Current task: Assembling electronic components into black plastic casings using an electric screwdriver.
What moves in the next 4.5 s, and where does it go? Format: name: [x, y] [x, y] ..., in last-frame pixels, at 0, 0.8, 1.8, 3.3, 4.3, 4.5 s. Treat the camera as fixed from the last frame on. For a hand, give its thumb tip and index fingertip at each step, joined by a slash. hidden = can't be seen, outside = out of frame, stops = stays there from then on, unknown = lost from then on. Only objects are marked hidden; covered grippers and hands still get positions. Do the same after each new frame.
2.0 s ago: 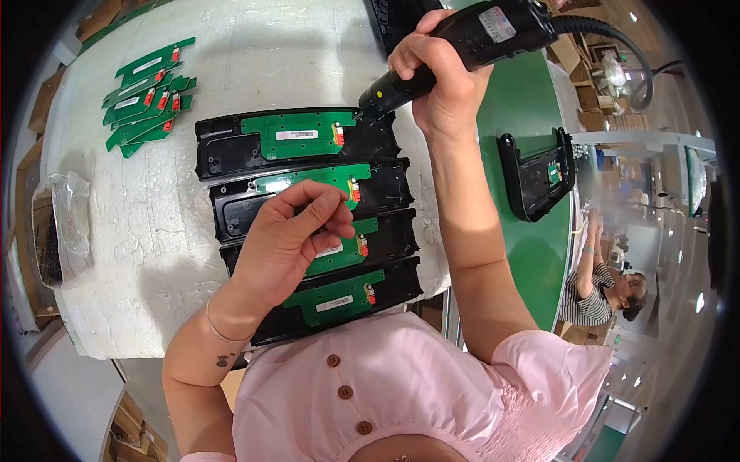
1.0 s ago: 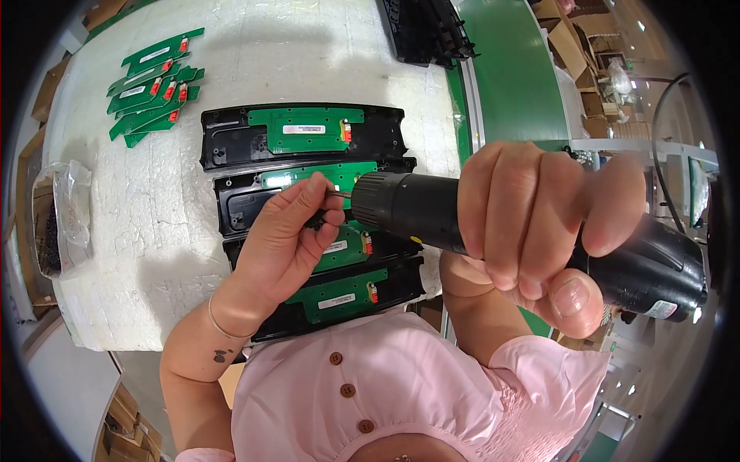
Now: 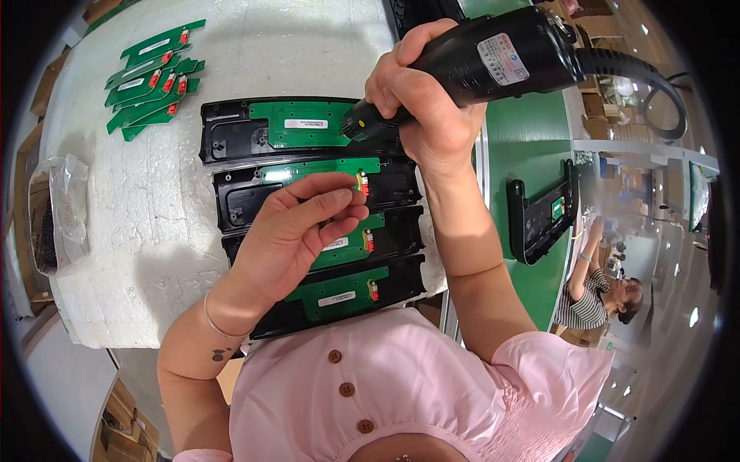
black electric screwdriver: [457, 72] [530, 221] [495, 223] [507, 195] [353, 39] [375, 45]
handful of small black screws: [328, 219] [315, 211] [314, 212] [302, 207] [303, 199] [307, 200]
left hand: [338, 192]/[354, 184] [307, 170]/[326, 170] [297, 166]/[334, 177] [285, 160]/[318, 167] [333, 183]/[350, 176] [306, 167]/[325, 155]
right hand: [396, 76]/[403, 54] [579, 278]/[616, 233] [530, 264]/[579, 204] [573, 254]/[627, 194] [267, 57]/[294, 25] [310, 56]/[326, 8]

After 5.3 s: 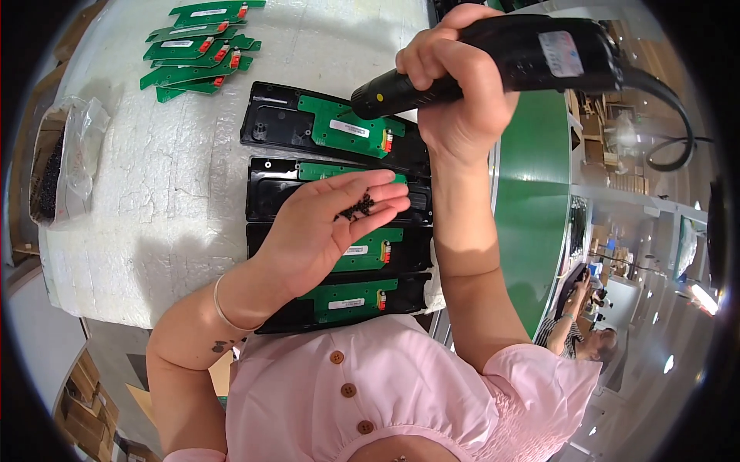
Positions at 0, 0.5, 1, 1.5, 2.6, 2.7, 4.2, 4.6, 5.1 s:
black electric screwdriver: [483, 64] [454, 42] [551, 166] [528, 128] [505, 55] [568, 148] [383, 3] [403, 13] [534, 111]
handful of small black screws: [356, 208] [339, 191] [329, 187] [341, 193] [347, 199] hidden hidden [334, 184] [304, 162]
left hand: [354, 168]/[386, 174] [369, 181]/[384, 180] [327, 145]/[344, 146] [331, 138]/[369, 153] [352, 160]/[378, 159] [349, 155]/[369, 153] [373, 176]/[387, 173] [368, 176]/[384, 171] [295, 112]/[327, 110]
right hand: [449, 34]/[461, 15] [411, 23]/[426, 12] [596, 216]/[652, 160] [541, 121]/[544, 51] [494, 40]/outside [580, 169]/[645, 111] outside outside [599, 128]/[632, 47]

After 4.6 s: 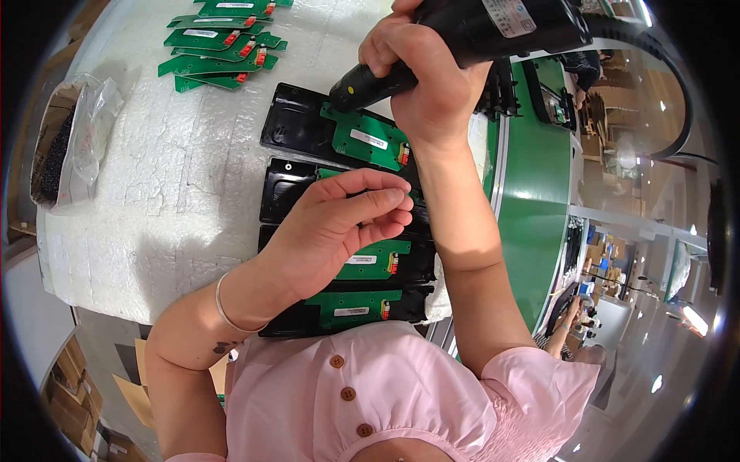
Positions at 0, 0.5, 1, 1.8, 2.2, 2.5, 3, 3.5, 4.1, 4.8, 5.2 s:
black electric screwdriver: [451, 40] [563, 154] [578, 194] [462, 42] [423, 22] [559, 126] [561, 318] [515, 198] [507, 183] [543, 323] [528, 322]
handful of small black screws: [356, 195] [330, 171] [337, 183] [376, 216] [352, 189] [366, 217] [389, 264] [382, 290] [366, 289] [364, 279] [360, 275]
left hand: [392, 191]/[405, 186] [326, 120]/[356, 121] [341, 131]/[362, 135] [389, 183]/[410, 195] [391, 176]/[402, 179] [362, 152]/[377, 153] [395, 220]/[410, 231] [388, 263]/[410, 262] [382, 255]/[393, 258] [362, 240]/[380, 247] [356, 231]/[380, 244]
right hand: [402, 14]/outside [613, 172]/[653, 111] [595, 217]/[670, 170] [426, 6]/outside outside [546, 110]/[552, 62] [589, 365]/[620, 339] [491, 182]/[497, 147] [455, 179]/[469, 149] [566, 370]/[592, 339] [554, 354]/[579, 334]

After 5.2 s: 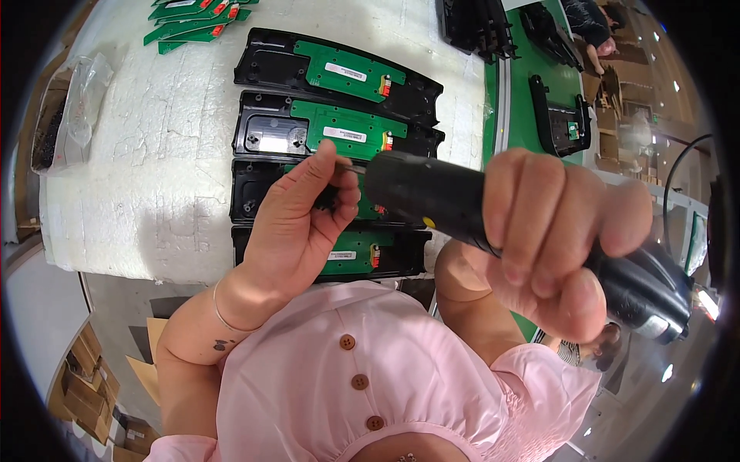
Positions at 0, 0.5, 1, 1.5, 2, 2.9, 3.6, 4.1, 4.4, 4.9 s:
black electric screwdriver: [526, 225] [467, 111] [500, 134] [539, 220] [474, 54] [542, 170] [438, 31] [381, 1] [459, 56] [538, 253]
handful of small black screws: [327, 199] [341, 234] [333, 219] [325, 203] [342, 220] hidden [318, 208] [284, 192] [306, 203] [342, 222]
left hand: [319, 149]/[349, 164] [341, 198]/[367, 205] [317, 179]/[335, 172] [321, 157]/[355, 165] [348, 184]/[371, 193] unknown
right hand: [572, 275]/[604, 246] [406, 100]/[417, 60] [455, 135]/[495, 70] [579, 298]/[632, 244] [425, 23]/[440, 5] [612, 252]/[673, 191] outside [289, 11]/outside [381, 68]/[378, 2] [561, 304]/[622, 261]

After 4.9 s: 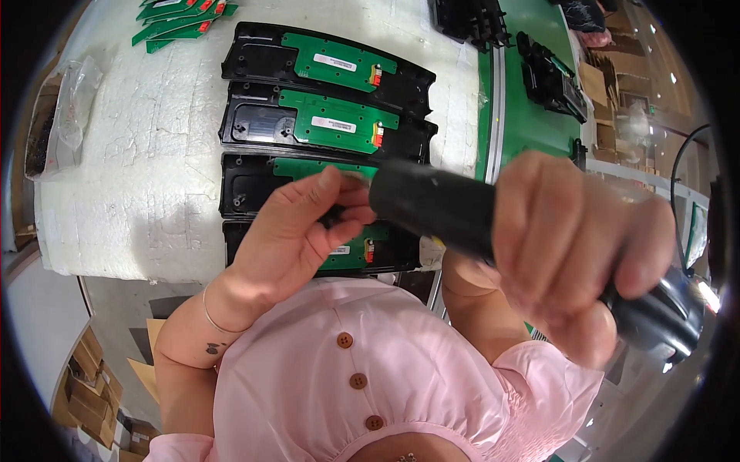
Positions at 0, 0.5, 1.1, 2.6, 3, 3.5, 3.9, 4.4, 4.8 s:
black electric screwdriver: [538, 243] [490, 121] [558, 221] [495, 75] [567, 234] [604, 122] [613, 134] [530, 106] [509, 92]
handful of small black screws: [332, 216] [338, 237] hidden hidden [345, 214] [334, 219] [330, 225] stops
left hand: [324, 172]/[361, 177] [339, 194]/[363, 208] [331, 174]/[353, 171] [357, 184]/[371, 182] [353, 176]/[370, 169] [349, 188]/[361, 179] [344, 192]/[356, 184] [338, 190]/[354, 182] [335, 193]/[352, 184]
right hand: [563, 298]/[629, 250] [430, 106]/[445, 70] [579, 248]/[614, 212] [437, 49]/[461, 38] [602, 280]/[636, 236] [650, 174]/[597, 65] [649, 189]/[607, 80] [520, 90]/[522, 51] [479, 76]/[478, 42]

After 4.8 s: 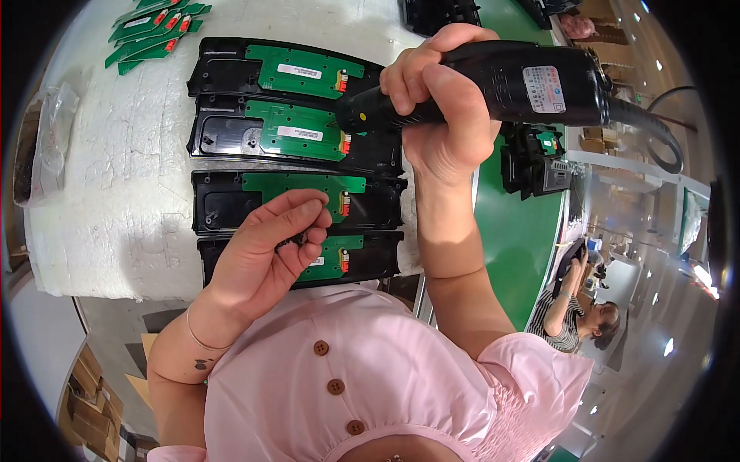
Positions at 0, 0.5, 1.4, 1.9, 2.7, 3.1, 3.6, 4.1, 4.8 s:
black electric screwdriver: [474, 87] [457, 73] [485, 234] [481, 224] [495, 165] [498, 180] [574, 154] [607, 193] [551, 271]
handful of small black screws: [296, 239] [294, 240] hidden hidden hidden [176, 242] hidden hidden [329, 221]
left hand: [303, 204]/[320, 194] [311, 202]/[333, 193] [289, 189]/[312, 188] [149, 230]/[166, 217] [32, 261]/[37, 254] [166, 218]/[188, 200] [322, 196]/[338, 200] [313, 182]/[326, 178] [330, 175]/[345, 187]
right hand: [440, 73]/[438, 36] [411, 74]/[412, 47] [584, 329]/[625, 252] [584, 315]/[613, 220] [560, 192]/[565, 131] [563, 213]/[571, 145] [649, 238]/[603, 96] [644, 242]/[627, 124] [592, 347]/[629, 297]

